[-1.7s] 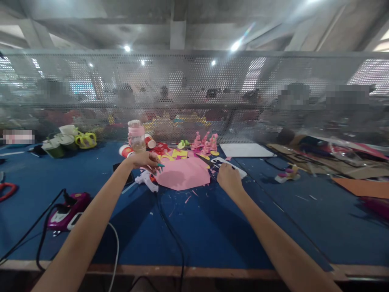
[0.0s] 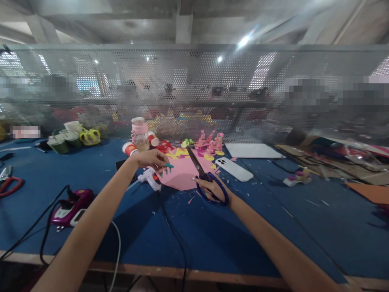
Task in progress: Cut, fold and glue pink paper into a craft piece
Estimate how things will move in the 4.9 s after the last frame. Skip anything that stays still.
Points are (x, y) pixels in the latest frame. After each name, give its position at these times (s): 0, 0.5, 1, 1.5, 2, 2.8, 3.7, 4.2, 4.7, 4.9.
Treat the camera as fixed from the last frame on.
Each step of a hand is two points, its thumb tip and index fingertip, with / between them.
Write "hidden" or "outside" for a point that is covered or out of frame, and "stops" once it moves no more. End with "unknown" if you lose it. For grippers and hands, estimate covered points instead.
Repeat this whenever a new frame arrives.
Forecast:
left hand: (168, 167)/(168, 168) (168, 165)/(168, 166) (167, 168)/(168, 169) (166, 169)/(168, 170) (167, 166)/(168, 166) (166, 170)/(168, 170) (174, 168)/(173, 171) (178, 165)/(177, 168) stops
right hand: (192, 180)/(206, 188) (192, 179)/(202, 191) (189, 181)/(197, 184) (194, 176)/(198, 186) (194, 176)/(199, 186) (193, 181)/(202, 187) (189, 181)/(197, 188) unknown

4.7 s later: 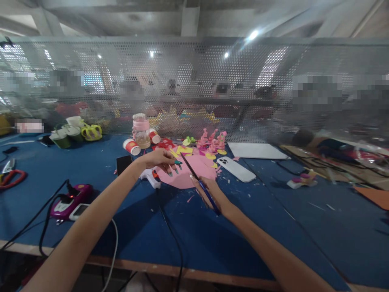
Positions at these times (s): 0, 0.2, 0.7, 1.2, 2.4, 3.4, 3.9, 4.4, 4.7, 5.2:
blue-handled scissors: (201, 183) (201, 183) (201, 183) (201, 183) (203, 182) (195, 181) (191, 180) (190, 176) (194, 185) (209, 173)
left hand: (179, 163)/(178, 167) (179, 164)/(177, 166) (179, 164)/(178, 166) (180, 165)/(180, 167) (184, 169)/(183, 171) (179, 169)/(177, 170) (178, 169)/(177, 170) (177, 169)/(178, 171) (172, 158)/(173, 161) (166, 150)/(169, 152)

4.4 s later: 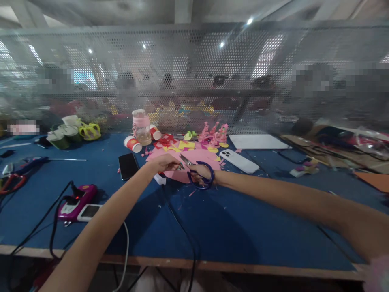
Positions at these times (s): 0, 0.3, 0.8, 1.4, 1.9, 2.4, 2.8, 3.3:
blue-handled scissors: (194, 170) (199, 179) (214, 166) (236, 167) stops
left hand: (180, 164)/(182, 166) (176, 153)/(176, 156) (169, 146)/(171, 147) (177, 154)/(176, 158) (179, 154)/(175, 157) (183, 157)/(178, 159) (185, 159)/(179, 161) (186, 163)/(182, 166)
right hand: (186, 162)/(195, 172) (190, 175)/(201, 184) (202, 165)/(213, 175) (234, 160)/(243, 158) (202, 181)/(200, 181) (203, 181)/(203, 180) (204, 181)/(201, 182) (208, 200)/(208, 185)

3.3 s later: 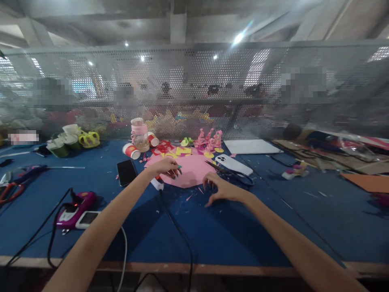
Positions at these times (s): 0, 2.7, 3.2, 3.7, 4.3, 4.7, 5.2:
blue-handled scissors: (232, 173) (236, 178) (240, 178) (245, 182) (260, 191) stops
pink polygonal paper sheet: (189, 171) (189, 171) (189, 171) (189, 171) (189, 171) (189, 172) (196, 177)
right hand: (205, 205)/(206, 190) (227, 180)/(232, 173) (234, 176)/(237, 174) (237, 173)/(251, 165) (193, 184)/(195, 186) (211, 168)/(212, 175) (223, 160)/(221, 169)

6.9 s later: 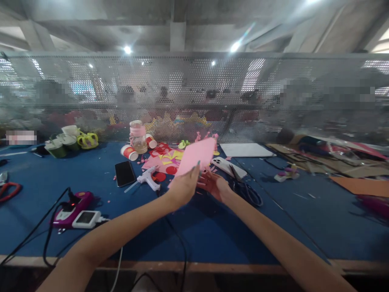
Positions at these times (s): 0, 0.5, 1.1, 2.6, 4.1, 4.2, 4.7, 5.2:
pink polygonal paper sheet: (195, 160) (185, 181) (171, 163) (196, 174) (189, 206) (188, 208) (190, 200) (195, 207)
left hand: (191, 180)/(199, 165) (197, 206)/(210, 182) (177, 179)/(173, 160) (197, 194)/(202, 177) (180, 188)/(178, 171) (181, 188)/(179, 170) (176, 181)/(179, 167) (180, 181)/(180, 173)
right hand: (205, 170)/(206, 176) (198, 179)/(197, 184) (186, 179)/(180, 177) unknown

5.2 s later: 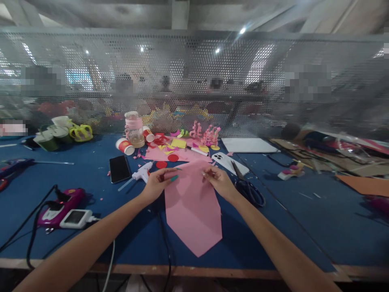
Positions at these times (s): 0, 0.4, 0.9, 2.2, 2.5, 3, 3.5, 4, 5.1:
blue-handled scissors: (244, 184) (244, 184) (244, 184) (244, 184) (244, 184) (244, 184) (244, 184) (244, 184) (238, 173)
pink polygonal paper sheet: (193, 206) (199, 213) (199, 210) (198, 180) (202, 175) (193, 191) (164, 140) (182, 156) (150, 138)
left hand: (177, 179)/(177, 170) (180, 180)/(180, 167) (181, 176)/(181, 174) (190, 211)/(205, 206) (182, 183)/(178, 161) (181, 190)/(184, 173) (161, 163)/(160, 153) (176, 177)/(177, 166) (156, 160)/(151, 150)
right hand: (201, 172)/(205, 178) (199, 175)/(203, 182) (203, 171)/(204, 176) (216, 161)/(219, 166) (220, 160)/(224, 164) (215, 160)/(217, 167) (218, 162)/(221, 167) (200, 167)/(201, 161) (232, 174)/(240, 172)

